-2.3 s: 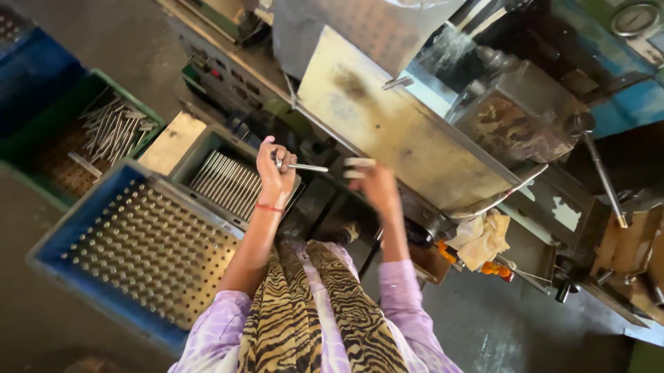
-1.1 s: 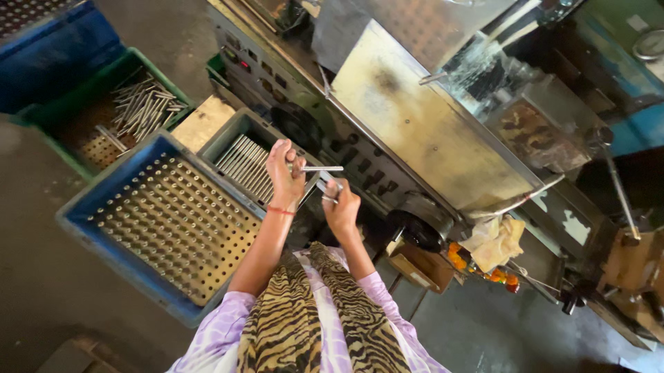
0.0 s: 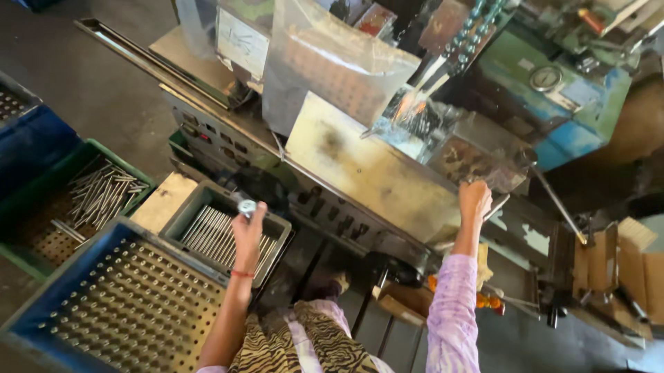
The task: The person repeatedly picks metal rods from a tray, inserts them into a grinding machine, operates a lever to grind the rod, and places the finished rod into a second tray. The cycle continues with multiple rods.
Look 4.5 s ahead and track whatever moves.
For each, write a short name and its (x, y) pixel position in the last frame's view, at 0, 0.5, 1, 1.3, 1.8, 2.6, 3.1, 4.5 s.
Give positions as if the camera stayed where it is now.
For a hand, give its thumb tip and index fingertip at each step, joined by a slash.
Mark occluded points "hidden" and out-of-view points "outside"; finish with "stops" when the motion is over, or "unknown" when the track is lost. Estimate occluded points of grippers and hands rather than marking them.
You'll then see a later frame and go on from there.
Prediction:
steel rod: (244, 204) (295, 195) (280, 213) (264, 226) (243, 230) (263, 271) hidden hidden
metal ring clamp with screw: (247, 208) (299, 195) (287, 212) (270, 225) (251, 229) (345, 220) (333, 236) (315, 234)
left hand: (264, 202)/(262, 211) (311, 189)/(304, 201) (298, 202)/(287, 217) (284, 215)/(271, 230) (260, 212)/(255, 230) (262, 267)/(264, 264) (216, 291)/(215, 295) (319, 237)/(315, 238)
right hand: (463, 177)/(469, 185) (359, 201)/(354, 202) (316, 206)/(310, 217) (299, 218)/(292, 227) (271, 227)/(271, 222) (363, 232)/(363, 229) (349, 245)/(349, 241) (338, 243)/(338, 244)

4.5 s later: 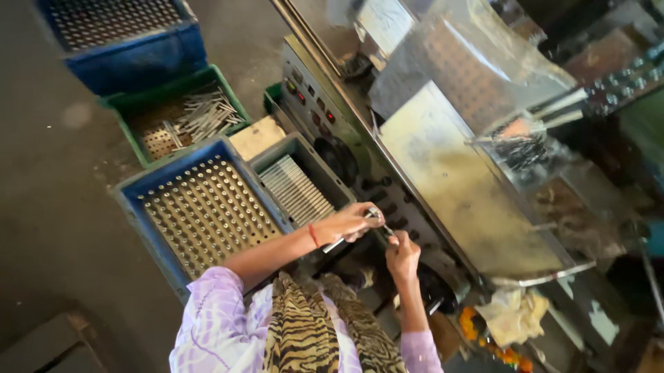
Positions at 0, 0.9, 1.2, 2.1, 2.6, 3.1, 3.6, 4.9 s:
steel rod: (344, 236) (409, 217) (423, 226) (503, 163) (498, 144) (520, 137) (499, 131) (517, 122)
steel rod: hidden hidden hidden (518, 123) (510, 128) (532, 139) (505, 130) (518, 118)
metal ring clamp with screw: (378, 218) (416, 221) (429, 229) (512, 138) (514, 127) (516, 116) (486, 113) (501, 96)
metal ring clamp with screw: hidden hidden hidden (508, 108) (502, 110) (529, 117) (499, 115) (511, 100)
long steel machine lever: (653, 278) (653, 278) (653, 278) (652, 285) (627, 293) (634, 289) (638, 287) (658, 292)
left hand: (383, 221)/(379, 220) (420, 229)/(421, 223) (437, 237)/(437, 229) (533, 141)/(523, 137) (518, 120)/(510, 115) (536, 125)/(526, 115) (514, 121)/(499, 111) (529, 95)/(516, 94)
right hand: (395, 235)/(394, 236) (424, 258)/(418, 264) (444, 263)/(443, 272) (656, 299)/(661, 314) (640, 334)/(624, 345) (653, 338)/(634, 347) (653, 338)/(635, 348) (548, 365)/(533, 372)

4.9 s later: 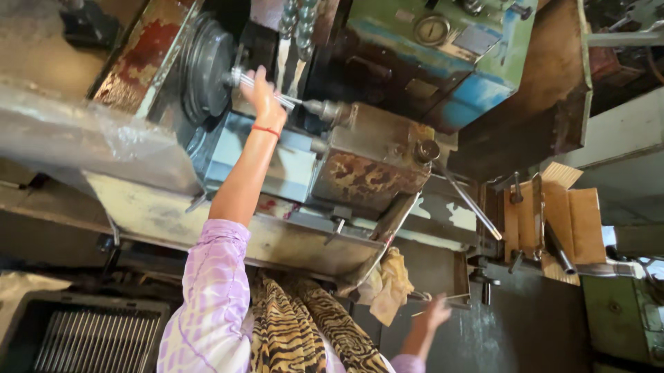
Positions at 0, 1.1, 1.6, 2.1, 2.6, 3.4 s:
steel rod: (269, 93) (158, 295) (129, 330) (141, 341) (148, 337) (129, 310)
metal ring clamp with screw: (245, 81) (136, 288) (115, 330) (112, 346) (110, 352) (88, 337)
small metal snap gauge: hidden (304, 211) (165, 311) (168, 330) (187, 324) (252, 297)
left hand: (260, 60)/(250, 65) (133, 273)/(138, 264) (120, 318)/(122, 305) (89, 316)/(96, 318) (84, 326)/(90, 321) (73, 312)/(77, 326)
right hand: (445, 280)/(439, 294) (301, 211)/(300, 212) (149, 312)/(164, 314) (166, 329)/(168, 332) (187, 322)/(193, 317) (260, 289)/(259, 288)

